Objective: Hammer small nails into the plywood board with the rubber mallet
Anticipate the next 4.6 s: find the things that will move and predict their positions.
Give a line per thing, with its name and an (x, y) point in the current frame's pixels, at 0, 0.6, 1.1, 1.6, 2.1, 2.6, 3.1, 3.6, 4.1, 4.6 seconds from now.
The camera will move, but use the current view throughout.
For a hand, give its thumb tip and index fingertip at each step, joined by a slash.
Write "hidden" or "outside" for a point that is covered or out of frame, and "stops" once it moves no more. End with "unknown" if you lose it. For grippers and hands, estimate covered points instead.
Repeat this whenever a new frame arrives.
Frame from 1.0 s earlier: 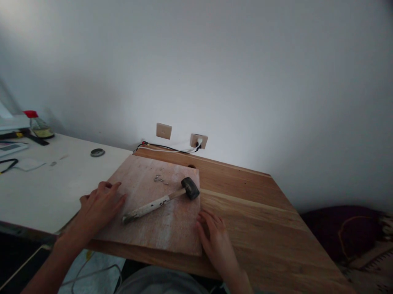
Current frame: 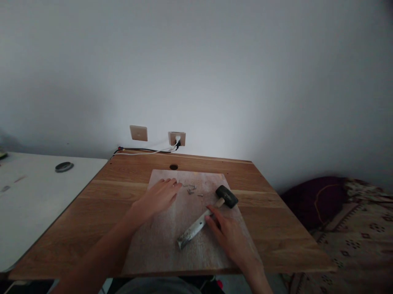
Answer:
rubber mallet with white handle: (208, 216) (232, 229) (236, 216) (236, 216) (235, 216) (233, 216) (235, 216) (232, 215) (226, 208) (226, 209)
small metal nail: hidden hidden hidden (196, 175) (214, 191) (210, 177) (214, 180) stops
left hand: (172, 195)/(179, 191) (182, 186)/(185, 187) (185, 184)/(186, 185) (192, 179)/(196, 178) (213, 195)/(214, 194) (209, 180)/(211, 178) (213, 182)/(214, 182) (213, 183)/(214, 182) (211, 184)/(215, 178) (211, 183)/(216, 175)
right hand: (209, 217)/(206, 208) (228, 213)/(226, 206) (230, 205)/(233, 188) (231, 202)/(231, 190) (231, 202)/(232, 191) (228, 202)/(229, 192) (228, 202)/(229, 191) (226, 193)/(226, 192) (224, 183)/(223, 189) (225, 184)/(225, 185)

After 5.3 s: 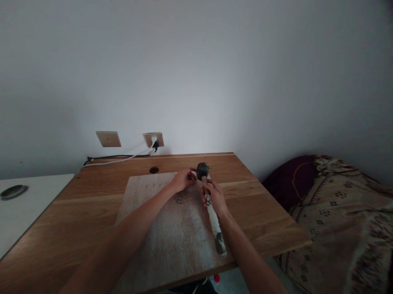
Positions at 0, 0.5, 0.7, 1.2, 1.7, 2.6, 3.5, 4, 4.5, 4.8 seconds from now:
left hand: (194, 182)/(197, 173) (194, 182)/(198, 174) (194, 181)/(198, 174) (190, 180)/(194, 174) (183, 189)/(185, 192) (188, 192)/(190, 195) (187, 177)/(191, 177) (187, 181)/(190, 180) (186, 182)/(191, 173) (185, 182)/(191, 172)
right hand: (203, 183)/(204, 182) (203, 183)/(204, 182) (203, 183)/(204, 182) (202, 183)/(203, 183) (201, 184)/(202, 183) (201, 184)/(203, 182) (200, 184)/(202, 182) (198, 184)/(198, 181) (194, 186)/(194, 185) (193, 187)/(193, 185)

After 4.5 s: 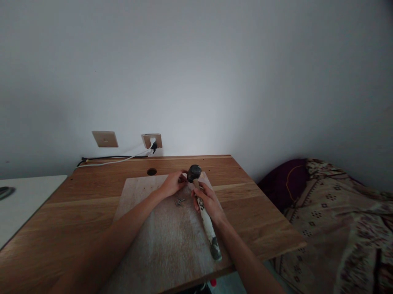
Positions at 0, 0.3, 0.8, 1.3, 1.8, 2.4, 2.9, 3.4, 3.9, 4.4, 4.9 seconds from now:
rubber mallet with white handle: (203, 211) (203, 210) (206, 209) (212, 212) (213, 232) (214, 230) (205, 213) (202, 212) (211, 222) (212, 225) (211, 225)
left hand: (185, 184)/(189, 175) (184, 184)/(189, 175) (184, 184)/(188, 178) (188, 187)/(194, 188) (178, 183)/(183, 182) (179, 185)/(182, 185) (178, 185)/(183, 177) (178, 185)/(183, 176) (177, 194)/(179, 189) (171, 191)/(175, 190) (170, 184)/(173, 185)
right hand: (194, 188)/(194, 188) (193, 190)/(192, 187) (198, 187)/(198, 185) (205, 181)/(202, 184) (197, 203)/(201, 212) (196, 201)/(199, 208) (185, 188)/(189, 193) (181, 185)/(186, 191) (191, 195)/(196, 200) (194, 195)/(197, 200) (194, 195)/(196, 200)

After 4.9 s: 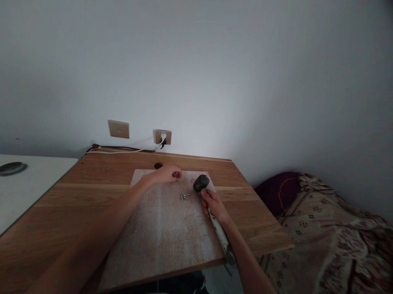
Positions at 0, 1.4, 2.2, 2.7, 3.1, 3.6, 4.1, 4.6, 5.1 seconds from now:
rubber mallet with white handle: (214, 220) (198, 204) (209, 221) (208, 221) (208, 220) (207, 222) (183, 206) stops
left hand: (176, 179)/(179, 180) (176, 181)/(181, 172) (185, 196)/(184, 195) (165, 179)/(168, 181) (167, 181)/(170, 183) (171, 182)/(172, 182) (172, 182)/(176, 176) stops
right hand: (200, 191)/(200, 196) (182, 180)/(184, 187) (196, 192)/(198, 199) (196, 193)/(197, 199) (196, 192)/(197, 199) (194, 192)/(196, 198) (176, 177)/(174, 181) (176, 179)/(174, 182) (179, 178)/(177, 180)

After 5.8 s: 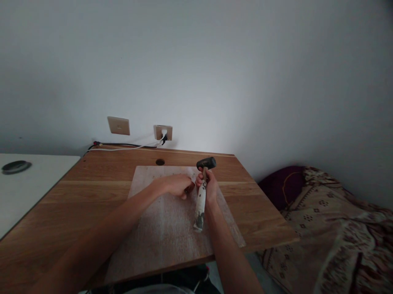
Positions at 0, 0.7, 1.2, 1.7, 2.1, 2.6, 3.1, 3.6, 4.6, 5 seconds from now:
rubber mallet with white handle: (202, 192) (200, 194) (201, 194) (200, 194) (198, 195) (193, 197) (186, 199) (185, 199) (183, 199) (182, 200)
small metal nail: hidden hidden (186, 185) (177, 172) (171, 169) (170, 171) (168, 173) stops
left hand: (183, 198)/(185, 197) (182, 193)/(184, 193) (180, 190)/(182, 191) (172, 178)/(175, 179) (166, 172)/(172, 173) (166, 174)/(170, 174) (167, 174)/(167, 174) (166, 175)/(168, 175) (168, 176)/(169, 170) (165, 176)/(169, 169)
right hand: (206, 166)/(201, 170) (201, 169)/(197, 170) (201, 169)/(197, 170) (200, 169)/(196, 170) (197, 169)/(192, 170) (188, 171)/(182, 172) (181, 172)/(176, 175) (178, 173)/(174, 176) (176, 174)/(172, 178) (172, 176)/(169, 180)

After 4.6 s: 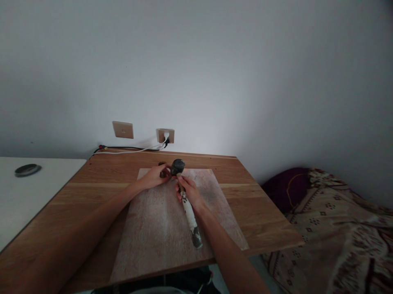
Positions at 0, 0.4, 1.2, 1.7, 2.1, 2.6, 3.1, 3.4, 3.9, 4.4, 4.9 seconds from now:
rubber mallet with white handle: (185, 201) (184, 202) (203, 194) (200, 194) (194, 197) (185, 201) (182, 201) (178, 202) stops
small metal nail: hidden hidden hidden (184, 187) (168, 173) (165, 175) (164, 176) stops
left hand: (170, 178)/(172, 172) (168, 178)/(171, 171) (184, 192)/(192, 189) (179, 189)/(179, 192) (167, 174)/(168, 174) (163, 177)/(165, 177) (163, 178)/(165, 174) stops
right hand: (178, 176)/(174, 180) (175, 178)/(172, 182) (206, 168)/(201, 169) (201, 168)/(196, 170) (191, 171)/(184, 172) (178, 177)/(173, 179) (175, 179)/(170, 177) (169, 182)/(166, 180) (168, 183)/(166, 182) stops

